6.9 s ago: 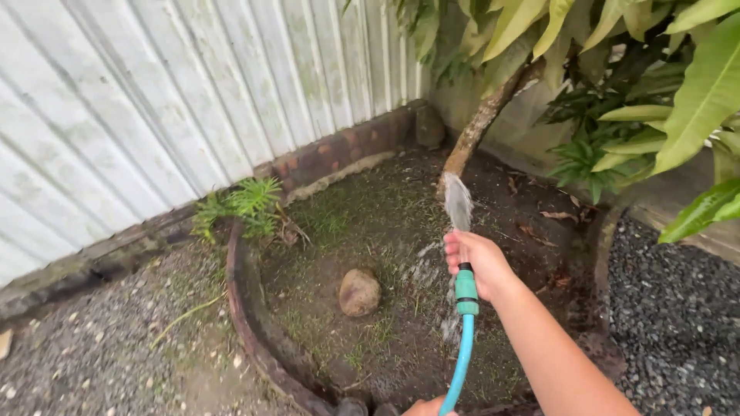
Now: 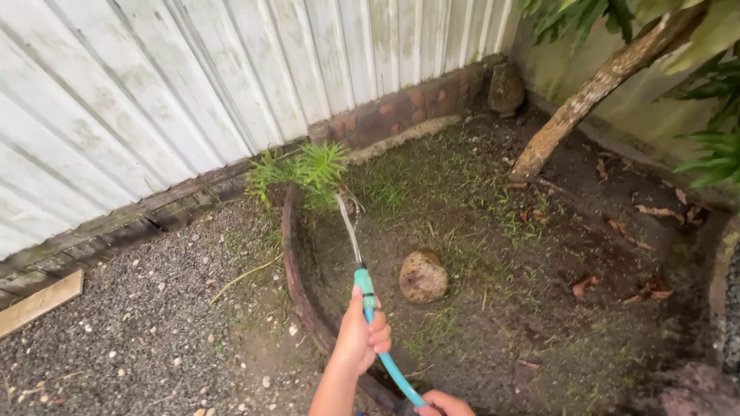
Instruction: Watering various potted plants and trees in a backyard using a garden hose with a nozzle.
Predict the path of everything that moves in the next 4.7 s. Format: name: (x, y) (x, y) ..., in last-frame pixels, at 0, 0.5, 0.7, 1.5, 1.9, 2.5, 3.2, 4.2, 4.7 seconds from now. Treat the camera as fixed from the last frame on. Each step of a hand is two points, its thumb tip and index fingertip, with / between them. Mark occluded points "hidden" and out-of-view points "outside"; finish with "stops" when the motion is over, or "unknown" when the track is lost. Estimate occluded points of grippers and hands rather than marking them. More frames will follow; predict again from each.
blue garden hose with green nozzle: (367, 294) (329, 254) (344, 249) (349, 268) (346, 274) (360, 317) (351, 320) (465, 320) (522, 335)
left hand: (356, 288)/(380, 308) (314, 244)/(332, 261) (328, 235)/(345, 255) (334, 255)/(352, 271) (330, 262)/(348, 279) (354, 306)/(372, 317) (349, 314)/(369, 320) (469, 320)/(481, 319) (514, 351)/(507, 358)
right hand: (418, 402)/(415, 410) (374, 356)/(372, 361) (387, 349)/(382, 352) (406, 364)/(403, 368) (399, 373)/(396, 373) (379, 304)/(382, 301) (354, 277)/(351, 287) (478, 307)/(474, 300) (545, 311)/(539, 304)

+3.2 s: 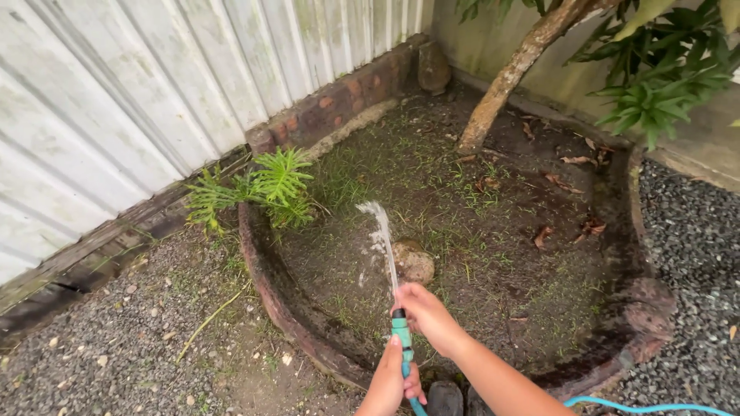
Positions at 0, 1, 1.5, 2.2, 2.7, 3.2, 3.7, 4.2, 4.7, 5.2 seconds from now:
blue garden hose with green nozzle: (402, 340) (519, 307) (575, 306) (641, 294) (702, 295) (710, 293) (721, 285) outside outside outside
left hand: (398, 335)/(415, 333) (528, 307)/(528, 301) (571, 323)/(565, 332) (533, 324)/(537, 329) (482, 307)/(488, 311) (479, 305)/(485, 312) (473, 309)/(478, 314) (473, 308)/(478, 314) (485, 309)/(489, 315) (482, 308)/(485, 313)
right hand: (394, 294)/(391, 305) (530, 291)/(518, 285) (594, 278)/(582, 273) (651, 265)/(642, 261) (722, 265)/(711, 257) (725, 260)/(719, 255) outside/(734, 247) outside outside outside

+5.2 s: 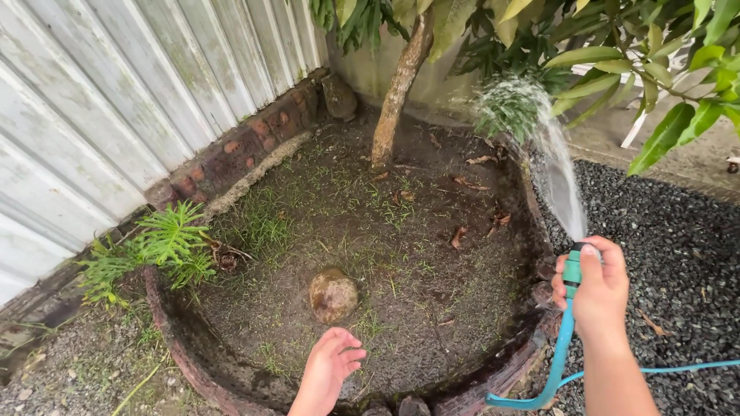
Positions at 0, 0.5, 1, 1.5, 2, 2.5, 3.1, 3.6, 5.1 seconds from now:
blue garden hose with green nozzle: (572, 280) (581, 278) (628, 277) (626, 302) (566, 288) (494, 258) (497, 257) (514, 267) hidden
left hand: (347, 334)/(350, 338) (351, 334)/(356, 338) (362, 334)/(364, 337) (358, 328)/(363, 333) (338, 331)/(340, 335) (301, 346)/(305, 347) (304, 343)/(310, 345) (315, 336)/(319, 340) unknown
right hand: (587, 250)/(585, 245) (596, 247)/(595, 242) (655, 251)/(653, 246) (649, 275)/(647, 271) (579, 254)/(577, 249) (496, 226)/(490, 224) (500, 225)/(497, 223) (522, 237)/(519, 234) unknown

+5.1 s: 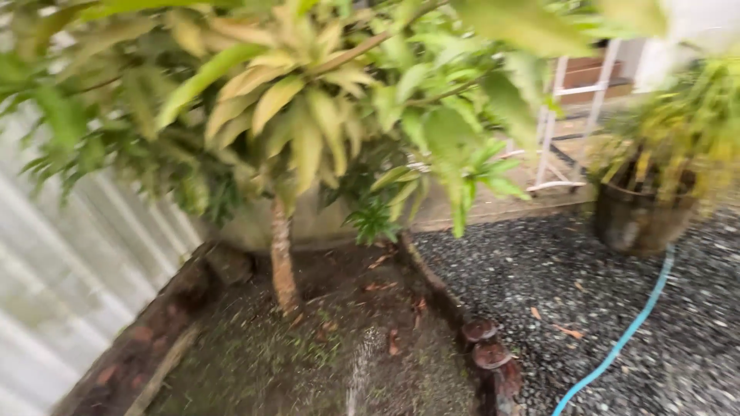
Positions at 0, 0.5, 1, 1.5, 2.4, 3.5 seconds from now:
blue garden hose with green nozzle: hidden hidden outside outside outside (446, 404)

